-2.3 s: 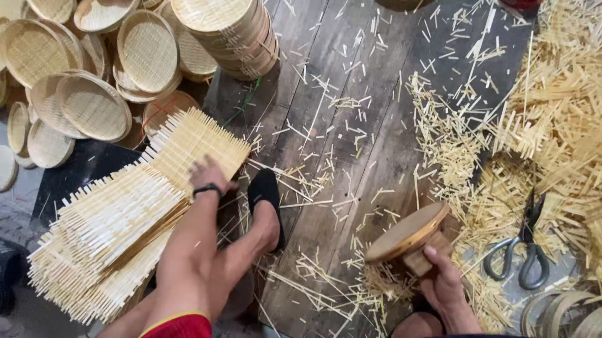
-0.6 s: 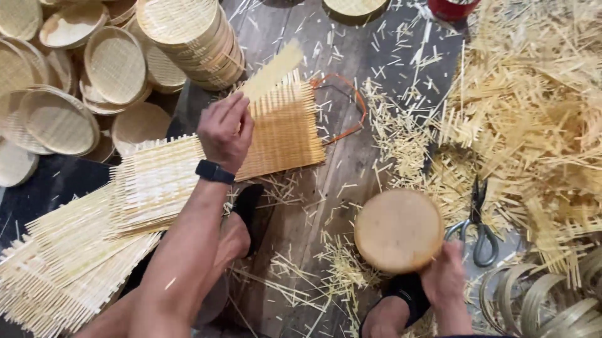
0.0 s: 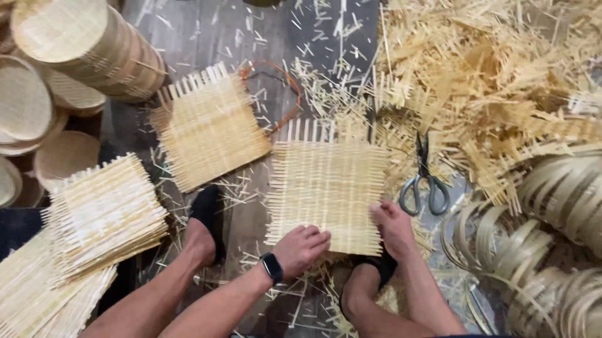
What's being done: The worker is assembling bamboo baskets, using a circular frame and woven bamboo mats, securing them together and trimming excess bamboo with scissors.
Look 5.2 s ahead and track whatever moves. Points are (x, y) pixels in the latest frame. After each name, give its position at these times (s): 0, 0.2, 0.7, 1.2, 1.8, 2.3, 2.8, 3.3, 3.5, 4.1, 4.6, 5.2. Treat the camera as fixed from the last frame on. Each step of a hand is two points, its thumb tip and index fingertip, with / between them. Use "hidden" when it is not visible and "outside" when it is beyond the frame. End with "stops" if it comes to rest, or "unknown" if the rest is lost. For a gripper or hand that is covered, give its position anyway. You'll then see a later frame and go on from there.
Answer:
square woven bamboo mat: (326, 192) (327, 191) (335, 195) (338, 204) stops
thin bamboo hoop: hidden hidden hidden (511, 323) (419, 196) (376, 207) (385, 301) (355, 174) (354, 205) (345, 203) (340, 196) (346, 197)
left hand: (321, 248)/(329, 238) (295, 203)/(279, 182) (290, 194)/(286, 192) (282, 162)/(262, 145) (343, 177)/(360, 176) (353, 178)/(353, 186) (348, 173)/(337, 229) (284, 143)/(303, 156) (302, 146)/(307, 166) (296, 178)/(300, 176) (301, 187)/(297, 182) (306, 184)/(302, 179)
right hand: (375, 208)/(374, 205) (364, 210)/(367, 204) (375, 217)/(383, 210) (546, 321)/(553, 321) (476, 227)/(470, 226) (383, 234)/(393, 222) (345, 226)/(364, 225) (436, 162)/(413, 169) (432, 173)/(410, 185) (388, 195)/(392, 193) (380, 198)/(388, 193) (387, 197)/(396, 193)

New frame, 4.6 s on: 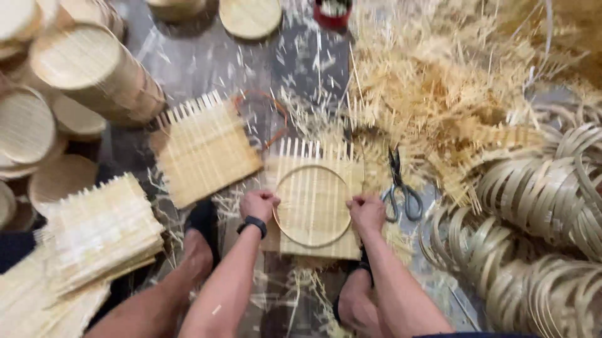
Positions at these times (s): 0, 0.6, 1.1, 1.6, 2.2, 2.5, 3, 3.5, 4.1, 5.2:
round wooden mold with block handle: hidden hidden hidden hidden hidden hidden hidden (323, 181) (299, 202) (307, 199)
square woven bamboo mat: (313, 202) (313, 202) (313, 202) (313, 202) (306, 194) (305, 196) (308, 196) (328, 178) (307, 196) (311, 194)
thin bamboo hoop: (313, 206) (318, 207) (319, 209) (313, 210) (307, 202) (306, 204) (307, 202) (324, 179) (299, 202) (307, 200)
large metal scissors: (400, 186) (400, 186) (400, 186) (400, 186) (400, 186) (400, 186) (400, 186) (400, 186) (374, 191) (354, 205)
left hand: (276, 201)/(272, 197) (280, 199)/(276, 195) (282, 200)/(279, 199) (301, 177)/(300, 168) (304, 174)/(304, 172) (303, 160)/(301, 165) (307, 156)/(297, 163) (310, 185)/(302, 176) (321, 212)/(292, 179) (316, 219)/(294, 175)
right hand: (349, 203)/(355, 199) (355, 203)/(362, 199) (358, 208)/(362, 207) (287, 252)/(291, 193) (309, 188)/(308, 172) (315, 166)/(313, 166) (328, 158)/(327, 173) (435, 182)/(450, 187) (368, 215)/(388, 202) (361, 210)/(368, 207)

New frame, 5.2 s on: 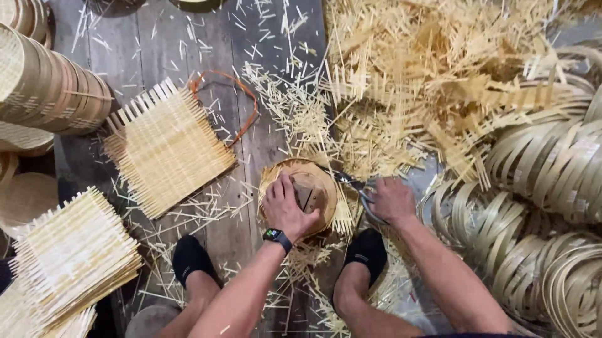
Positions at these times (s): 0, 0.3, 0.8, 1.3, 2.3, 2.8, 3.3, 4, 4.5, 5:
round wooden mold with block handle: (303, 195) (303, 197) (303, 205) (304, 196) (298, 202) (298, 203) (290, 202) (294, 201) (291, 205) (288, 202)
square woven bamboo mat: (303, 197) (303, 201) (300, 206) (302, 193) (295, 199) (296, 201) (289, 200) (294, 201) (291, 205) hidden
thin bamboo hoop: (303, 196) (303, 198) (301, 205) (302, 196) (297, 202) (297, 204) (290, 202) (294, 202) (291, 205) (288, 203)
large metal scissors: (359, 190) (360, 186) (350, 183) (348, 176) (341, 184) (354, 196) (351, 191) (340, 190) (337, 185) (335, 180)
fringed strip of woven bamboo offcut: hidden hidden hidden (308, 164) (318, 165) (360, 181) (359, 177) (361, 172) (348, 163) (350, 178)
left hand: (316, 215)/(284, 172) (310, 221)/(296, 169) (301, 227)/(312, 175) (310, 213)/(284, 170) (294, 229)/(315, 182) (308, 221)/(283, 174) (304, 231)/(294, 177) (294, 219)/(300, 178) (284, 222)/(307, 193) (286, 223)/(303, 189)
right hand: (367, 195)/(375, 189) (368, 196)/(380, 191) (354, 191)/(368, 171) (352, 189)/(368, 171) (352, 192)/(362, 179) (352, 193)/(362, 185) (358, 198)/(366, 191) (343, 185)/(351, 173) (359, 171)/(358, 171) (366, 197)/(369, 182)

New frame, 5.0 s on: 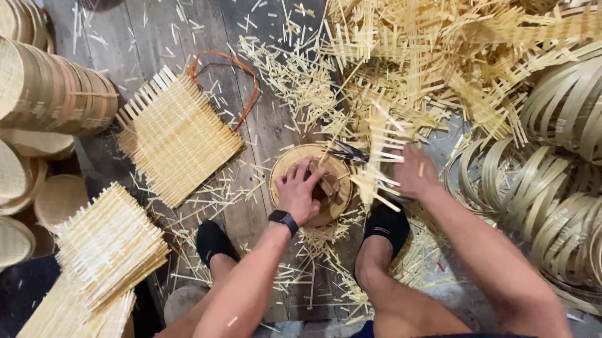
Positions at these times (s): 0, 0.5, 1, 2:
round wooden mold with block handle: (311, 184) (313, 188) (307, 178) (327, 195)
thin bamboo hoop: (311, 185) (313, 189) (307, 179) (327, 194)
large metal scissors: (362, 158) (363, 151) (422, 144) (419, 157)
left hand: (311, 205)/(326, 170) (310, 209)/(331, 184) (329, 200)/(302, 155) (327, 154)/(320, 151)
right hand: (397, 174)/(400, 158) (392, 157)/(392, 149) (417, 163)/(430, 164) (361, 184)/(364, 184)

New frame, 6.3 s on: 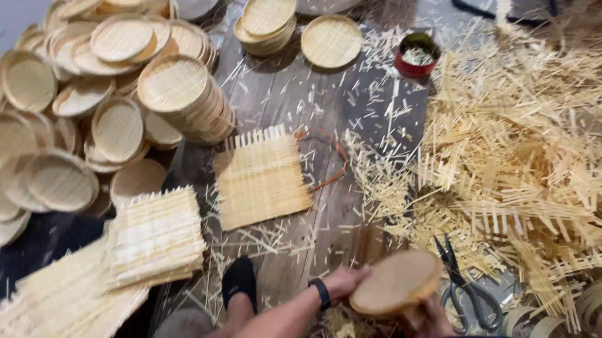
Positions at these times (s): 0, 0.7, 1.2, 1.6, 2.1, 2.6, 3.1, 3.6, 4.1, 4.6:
square woven bamboo mat: (262, 180) (260, 168) (261, 143) (361, 250) (359, 251) (363, 258) stops
thin bamboo hoop: hidden hidden hidden hidden hidden outside outside (416, 270) (365, 274) outside
left hand: (365, 262)/(361, 267) (257, 209)/(258, 206) (263, 179)/(263, 175) (336, 294)/(341, 282) (316, 241)/(314, 235) (297, 221)/(282, 206) (334, 224)/(325, 211) (351, 238)/(363, 247) (350, 235)/(340, 256) (347, 225)/(348, 277)

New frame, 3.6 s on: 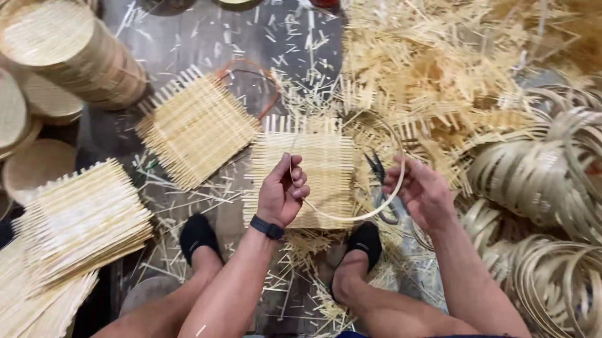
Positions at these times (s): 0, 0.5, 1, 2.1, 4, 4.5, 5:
thin bamboo hoop: (346, 166) (305, 177) (346, 235) (304, 164) (298, 175) hidden hidden
left hand: (285, 156)/(298, 161) (284, 148)/(278, 174) (279, 133)/(291, 182) (248, 145)/(263, 148) (285, 171)/(280, 159) (302, 157)/(303, 148) (306, 163)/(309, 155)
right hand: (414, 165)/(398, 166) (331, 193)/(331, 180) (306, 177)/(298, 171) (351, 161)/(352, 157) unknown

